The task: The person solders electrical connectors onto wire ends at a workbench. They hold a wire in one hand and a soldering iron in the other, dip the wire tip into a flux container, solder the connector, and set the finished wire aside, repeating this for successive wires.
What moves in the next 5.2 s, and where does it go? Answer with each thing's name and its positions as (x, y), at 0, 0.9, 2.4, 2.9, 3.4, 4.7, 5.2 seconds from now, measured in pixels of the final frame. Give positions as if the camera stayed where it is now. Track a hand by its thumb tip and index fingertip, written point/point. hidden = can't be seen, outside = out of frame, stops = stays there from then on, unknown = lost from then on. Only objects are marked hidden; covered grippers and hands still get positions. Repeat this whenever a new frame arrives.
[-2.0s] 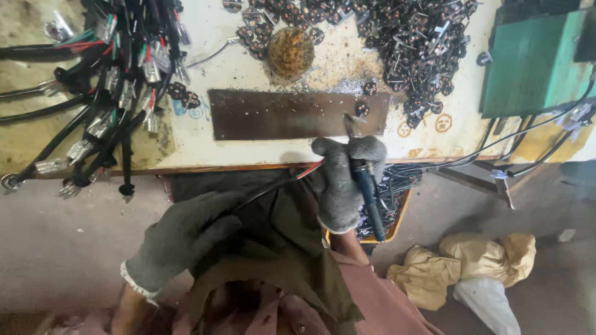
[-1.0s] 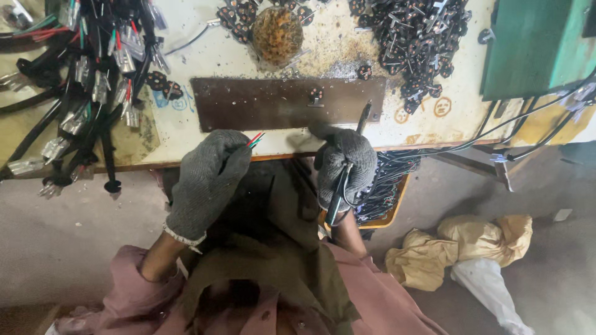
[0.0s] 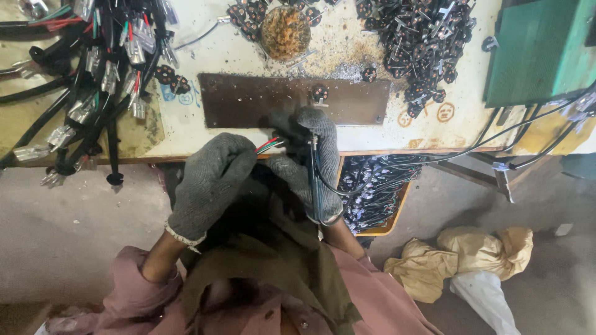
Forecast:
blue-handled soldering iron: (314, 166) (325, 169) hidden hidden hidden (296, 152) (300, 160)
black cable with red and green wires: (253, 153) (257, 164) hidden hidden hidden (228, 142) (228, 146)
left hand: (249, 157)/(248, 153) (256, 168)/(254, 162) (236, 99)/(232, 85) unknown
right hand: (273, 163)/(296, 122) (279, 167)/(304, 136) (171, 226)/(166, 222) unknown

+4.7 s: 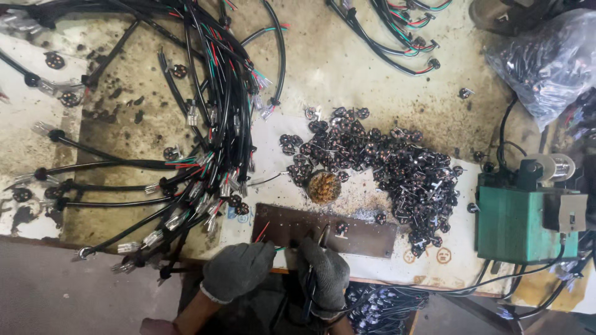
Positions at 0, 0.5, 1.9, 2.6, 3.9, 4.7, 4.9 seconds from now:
blue-handled soldering iron: (314, 268) (317, 277) (316, 275) (316, 277) (316, 275) (324, 282) (323, 281)
black cable with red and green wires: (256, 248) (254, 251) (254, 249) (255, 250) (256, 249) (253, 261) (253, 261)

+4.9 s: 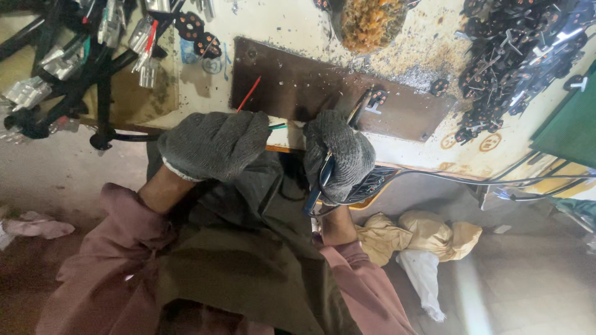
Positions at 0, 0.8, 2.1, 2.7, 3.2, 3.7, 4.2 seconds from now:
blue-handled soldering iron: (330, 160) (333, 157) (336, 174) (352, 178) (376, 165) (375, 153) (339, 175)
black cable with red and green wires: (237, 128) (242, 123) (271, 155) (273, 155) (276, 78) (238, 102) (268, 113)
small round black connector: (377, 97) (377, 97) (377, 97) (377, 97) (377, 97) (363, 104) (309, 99)
left hand: (254, 132)/(262, 112) (260, 133)/(260, 118) (275, 165)/(281, 159) (287, 161)/(287, 151) (309, 82)/(299, 75) (265, 100)/(260, 91) (292, 109)/(288, 100)
right hand: (311, 127)/(318, 122) (316, 121)/(320, 115) (305, 155)/(325, 135) (308, 166)/(340, 137) (350, 128)/(372, 119) (346, 117)/(377, 102) (322, 147)/(332, 127)

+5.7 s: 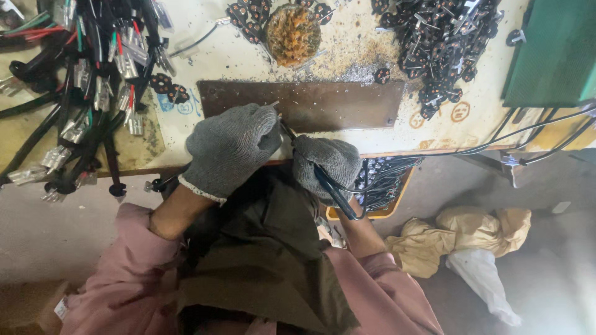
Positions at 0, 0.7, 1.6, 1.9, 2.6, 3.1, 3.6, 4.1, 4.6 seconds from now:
blue-handled soldering iron: (319, 172) (319, 170) (316, 172) (322, 169) (321, 169) (365, 156) (372, 180) (323, 138) (342, 147)
left hand: (274, 132)/(271, 122) (276, 135)/(272, 119) (270, 131)/(269, 115) (272, 127)/(268, 114) (271, 125)/(269, 120) (270, 125)/(263, 123) (272, 132)/(266, 132) (278, 137)/(265, 133) (267, 128)/(261, 121)
right hand: (301, 160)/(302, 144) (301, 157)/(305, 144) (297, 165)/(299, 146) (299, 160)/(301, 146) (306, 156)/(311, 144) (353, 155)/(347, 144) (350, 157)/(344, 152) (288, 120)/(311, 105) (309, 123)/(337, 108)

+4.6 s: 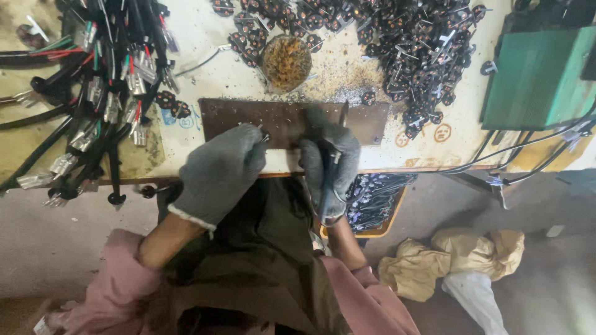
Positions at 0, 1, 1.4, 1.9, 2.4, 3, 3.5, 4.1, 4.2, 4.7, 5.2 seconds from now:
blue-handled soldering iron: (332, 163) (310, 186) (306, 194) (318, 178) (341, 164) (307, 166) stops
black cable with red and green wires: (233, 158) (243, 165) (244, 173) (250, 167) (223, 78) (256, 159) (256, 150) (254, 150) (254, 150) (259, 166) (242, 151)
small round black connector: (264, 137) (256, 146) (263, 153) (265, 148) (219, 31) (270, 138) (276, 137) (280, 142) (280, 140) (275, 134) (274, 135)
left hand: (262, 144)/(256, 137) (242, 173)/(245, 159) (247, 178)/(253, 169) (256, 175)/(258, 173) (250, 82)/(241, 80) (262, 173)/(259, 166) (260, 155)/(260, 144) (259, 149)/(256, 141) (257, 149)/(254, 141) (270, 159)/(269, 154) (265, 142)/(262, 134)
right hand: (302, 140)/(327, 127) (271, 170)/(280, 154) (271, 177)/(276, 165) (277, 171)/(290, 150) (309, 140)/(321, 132) (277, 152)/(289, 133) (278, 150)/(288, 136) (275, 153)/(290, 134) (278, 151)/(287, 133) (274, 155)/(286, 130) (271, 151)/(287, 125)

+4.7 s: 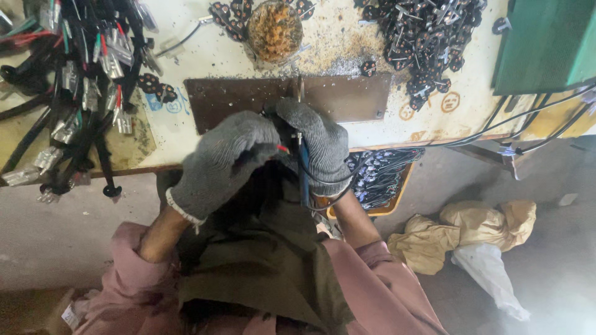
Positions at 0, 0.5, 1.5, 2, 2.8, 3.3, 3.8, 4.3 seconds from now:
blue-handled soldering iron: (303, 149) (304, 146) (306, 175) (319, 173) (304, 174) (340, 163) (389, 119) (310, 147)
black cable with red and green wires: (256, 149) (237, 134) (234, 140) (233, 141) (232, 143) (233, 146) (198, 141) (203, 135)
small round black connector: (270, 114) (269, 115) (268, 118) (272, 120) (268, 120) (246, 117) (223, 112) (229, 107)
left hand: (266, 141)/(265, 135) (260, 124)/(256, 115) (264, 121)/(257, 122) (261, 125)/(255, 122) (263, 130)/(257, 123) (259, 132)/(255, 125) (218, 121)/(215, 121) (219, 115)/(221, 114)
right hand: (272, 137)/(282, 109) (268, 132)/(282, 104) (292, 161)/(285, 149) (299, 163)/(295, 144) (288, 166)/(285, 154) (321, 140)/(321, 140) (364, 89)/(376, 74) (296, 138)/(294, 103)

